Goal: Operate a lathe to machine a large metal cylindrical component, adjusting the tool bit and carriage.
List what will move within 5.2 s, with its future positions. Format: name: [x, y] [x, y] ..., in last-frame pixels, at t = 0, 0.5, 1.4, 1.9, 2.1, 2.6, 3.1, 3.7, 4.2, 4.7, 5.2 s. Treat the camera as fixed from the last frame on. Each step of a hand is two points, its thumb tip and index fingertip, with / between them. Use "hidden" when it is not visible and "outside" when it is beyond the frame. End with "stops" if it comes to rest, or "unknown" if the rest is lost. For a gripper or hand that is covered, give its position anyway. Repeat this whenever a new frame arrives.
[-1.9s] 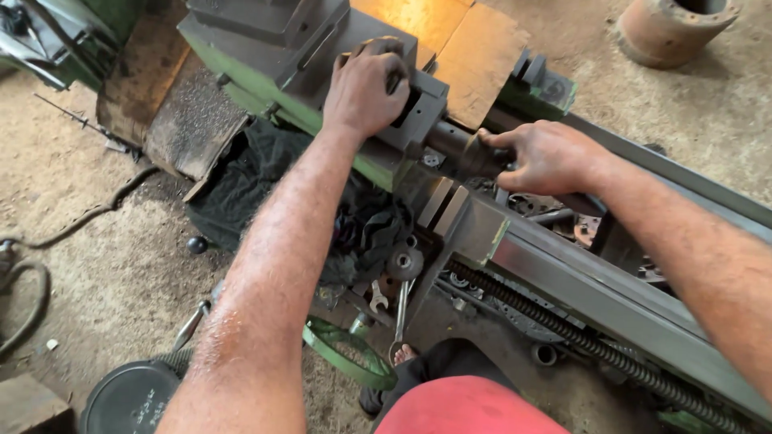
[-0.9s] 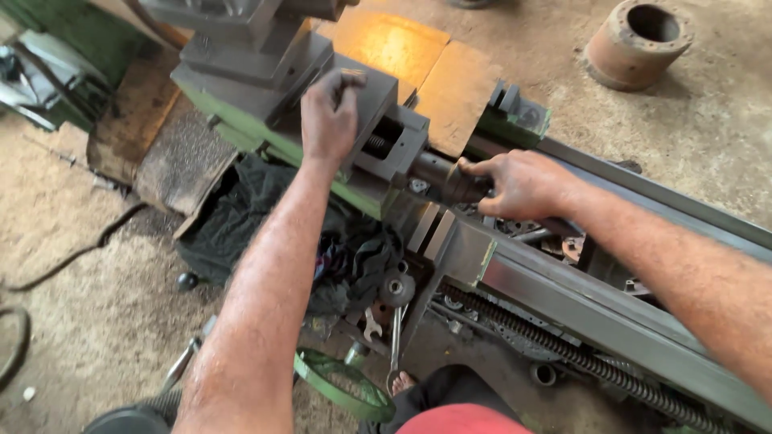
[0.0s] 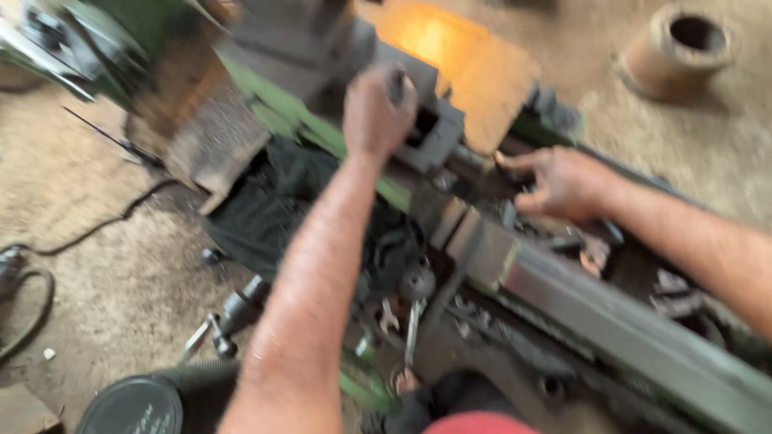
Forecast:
left hand: [410, 78]/[405, 75] [413, 85]/[407, 85] [411, 94]/[401, 75] [411, 96]/[404, 85] [408, 99]/[401, 88] [408, 100]/[399, 90] [409, 102]/[399, 88] [410, 103]/[400, 85] [407, 101]/[397, 85] [445, 168]/[452, 119] [441, 178]/[441, 133]
right hand: [521, 205]/[505, 162] [523, 203]/[499, 154] [516, 204]/[499, 160] [519, 208]/[493, 159] [515, 207]/[493, 159] [517, 207]/[494, 165] [514, 205]/[492, 156] [514, 206]/[493, 164] [512, 204]/[489, 159] [509, 209]/[487, 166] [511, 209]/[488, 166]

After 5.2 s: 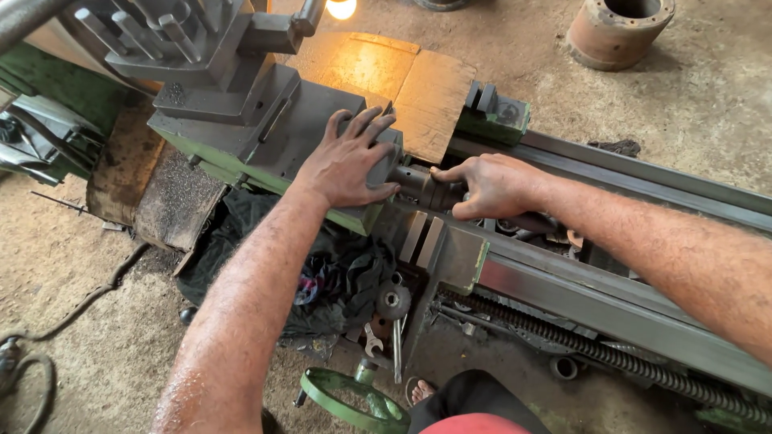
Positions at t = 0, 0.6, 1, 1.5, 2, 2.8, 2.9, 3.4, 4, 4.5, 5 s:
small purple and blue rag: [311, 287] [311, 287] [311, 287] [311, 287] [311, 287] [317, 243] [327, 235] [370, 282] [373, 307] stops
metal slide feed crank handle: [451, 193] [449, 193] [451, 193] [447, 188] [448, 193] [450, 196] [450, 194] [453, 195] [448, 202] [445, 204] [444, 208]
left hand: [393, 194]/[385, 150] [362, 135]/[352, 133] [363, 127]/[356, 121] [350, 128]/[349, 119] unknown
right hand: [462, 212]/[436, 174] [459, 211]/[434, 172] [462, 213]/[436, 173] [457, 211]/[431, 170] [461, 212]/[437, 170] [457, 212]/[432, 174] [459, 213]/[431, 174] [461, 215]/[438, 176] [456, 220]/[429, 179] [453, 225]/[430, 183] [451, 226]/[422, 180]

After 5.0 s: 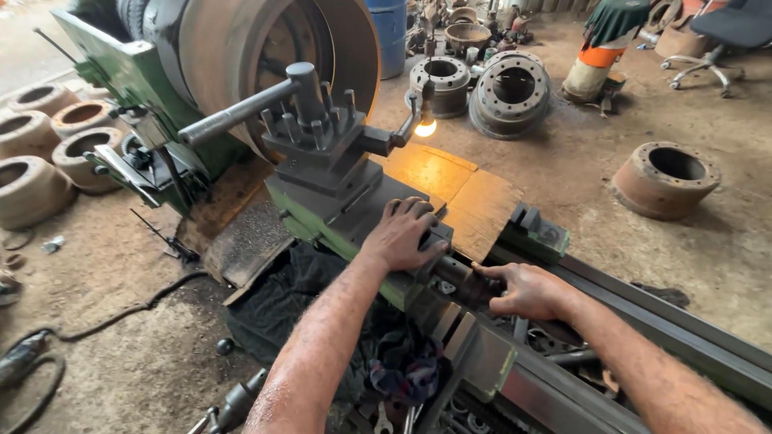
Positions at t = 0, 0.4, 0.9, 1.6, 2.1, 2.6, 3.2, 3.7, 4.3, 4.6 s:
left hand: [445, 246]/[435, 216] [443, 239]/[429, 216] [441, 241]/[428, 221] [439, 239]/[425, 222] [434, 239]/[423, 223] [437, 234]/[423, 218] [434, 232]/[421, 225] [431, 232]/[420, 225] stops
right hand: [495, 305]/[474, 262] [511, 309]/[491, 269] [509, 312]/[491, 272] [500, 307]/[490, 271] [493, 310]/[484, 285] [495, 315]/[486, 280] [491, 316]/[487, 273] [492, 315]/[486, 283] [492, 316]/[484, 277] [488, 316]/[481, 269]

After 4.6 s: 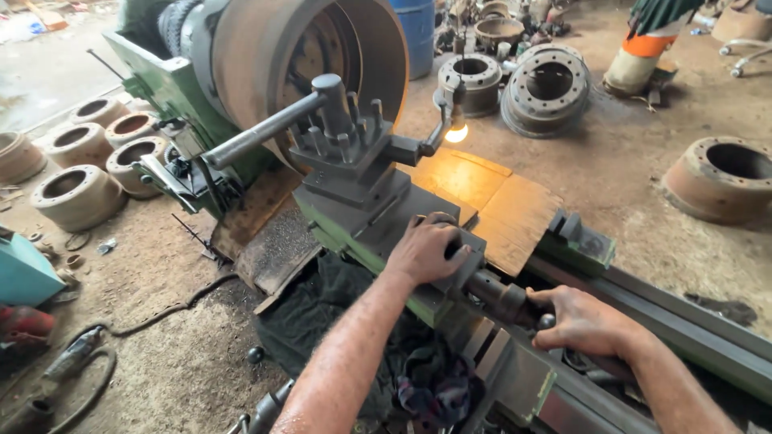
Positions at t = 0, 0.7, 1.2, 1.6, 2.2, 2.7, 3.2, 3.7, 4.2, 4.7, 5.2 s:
right hand: [533, 343]/[524, 290] [536, 344]/[520, 306] [537, 344]/[524, 298] [533, 342]/[523, 314] [532, 338]/[517, 294] [533, 345]/[523, 295] [534, 340]/[528, 291] [537, 345]/[524, 317] [544, 344]/[524, 310] [545, 347]/[519, 310] [546, 347]/[528, 297]

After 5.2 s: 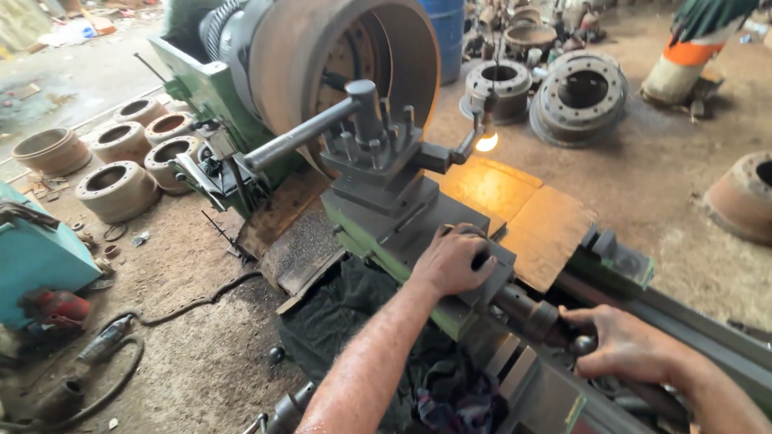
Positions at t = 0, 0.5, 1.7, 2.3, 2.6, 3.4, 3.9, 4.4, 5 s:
metal slide feed crank handle: [575, 338] [580, 338] [556, 334] [556, 332] [548, 325] [542, 324] [546, 327] [541, 325] [536, 326]
left hand: [494, 265]/[482, 258] [492, 262]/[484, 259] [492, 267]/[482, 267] [494, 265]/[482, 260] [494, 264]/[483, 251] [491, 270]/[490, 237] [492, 272]/[490, 242] [494, 269]/[484, 254] [491, 269]/[478, 260]
right hand: [577, 368]/[558, 313] [576, 365]/[566, 308] [542, 349]/[561, 317] [540, 347]/[563, 330] [535, 347]/[556, 336] [523, 340]/[552, 328] [528, 344]/[560, 334] [541, 350]/[549, 345] [533, 351]/[546, 343]

